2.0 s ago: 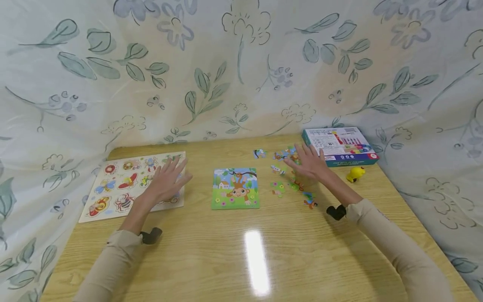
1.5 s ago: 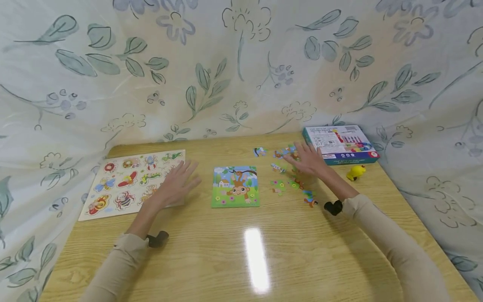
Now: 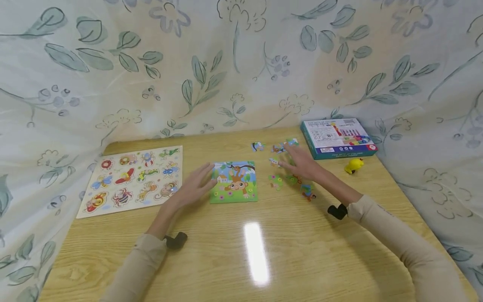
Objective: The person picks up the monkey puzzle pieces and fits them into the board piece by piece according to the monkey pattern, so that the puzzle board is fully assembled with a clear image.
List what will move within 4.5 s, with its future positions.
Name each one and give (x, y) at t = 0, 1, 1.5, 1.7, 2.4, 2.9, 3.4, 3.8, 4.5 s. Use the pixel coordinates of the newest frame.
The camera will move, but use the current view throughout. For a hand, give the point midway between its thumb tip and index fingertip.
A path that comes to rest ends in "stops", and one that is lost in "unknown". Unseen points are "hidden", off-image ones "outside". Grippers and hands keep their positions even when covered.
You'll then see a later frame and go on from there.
right hand: (284, 153) (288, 146) (301, 138) (302, 137) (291, 139) (291, 142) (291, 147) (291, 145) (290, 142)

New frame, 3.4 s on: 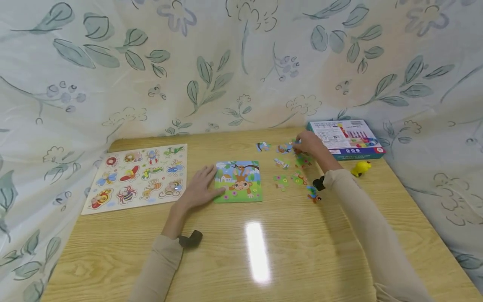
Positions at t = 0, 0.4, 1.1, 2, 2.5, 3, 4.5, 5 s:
puzzle piece with cloud and leaves: (297, 142) (295, 141) (294, 139) (296, 139) (295, 138) (235, 164) (223, 169) (223, 169)
right hand: (296, 147) (296, 146) (295, 142) (297, 141) (295, 138) (234, 167) (225, 173) (224, 174)

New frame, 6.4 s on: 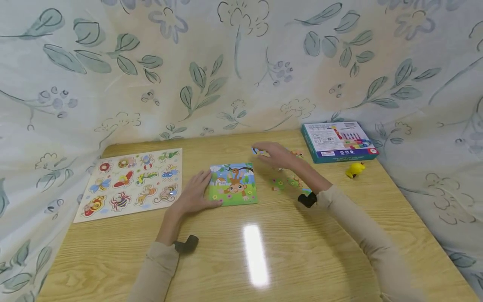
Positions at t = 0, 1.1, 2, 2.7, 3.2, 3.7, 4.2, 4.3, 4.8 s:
puzzle piece with branch and monkey tail: (281, 153) (281, 153) (281, 153) (277, 152) (276, 151) (274, 150) (284, 141) stops
right hand: (256, 152) (298, 153) (285, 154) (280, 157) (279, 153) (279, 153) (284, 143) (284, 140) (280, 136)

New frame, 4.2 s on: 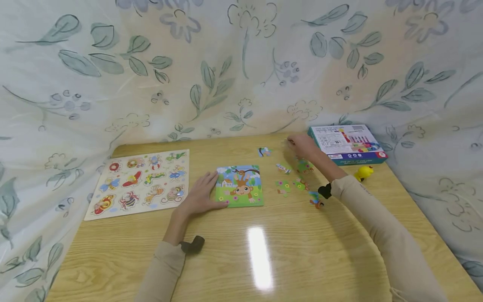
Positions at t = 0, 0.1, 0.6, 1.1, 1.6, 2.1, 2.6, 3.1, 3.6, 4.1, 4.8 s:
puzzle piece with branch and monkey tail: (291, 143) (291, 139) (290, 140) (278, 142) (251, 157) (236, 170) stops
right hand: (290, 145) (291, 142) (287, 137) (283, 141) (254, 155) (238, 170) (235, 172) stops

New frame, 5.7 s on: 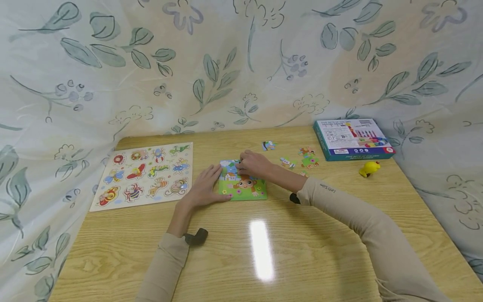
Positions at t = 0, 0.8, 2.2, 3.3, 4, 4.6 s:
right hand: (239, 170) (239, 171) (270, 138) (266, 147) (267, 147) (272, 149)

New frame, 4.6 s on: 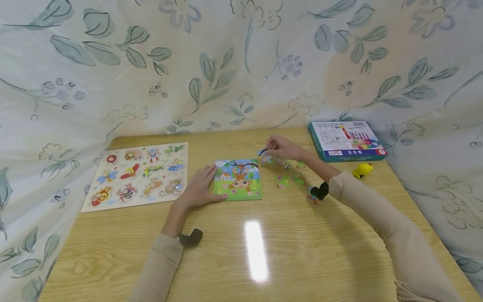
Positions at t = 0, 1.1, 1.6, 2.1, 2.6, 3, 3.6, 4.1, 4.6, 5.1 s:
blue puzzle piece with branch tip: (265, 154) (252, 166) stops
right hand: (268, 150) (252, 166) (250, 168) (250, 169) (250, 170) (249, 171) (248, 172) (247, 170) stops

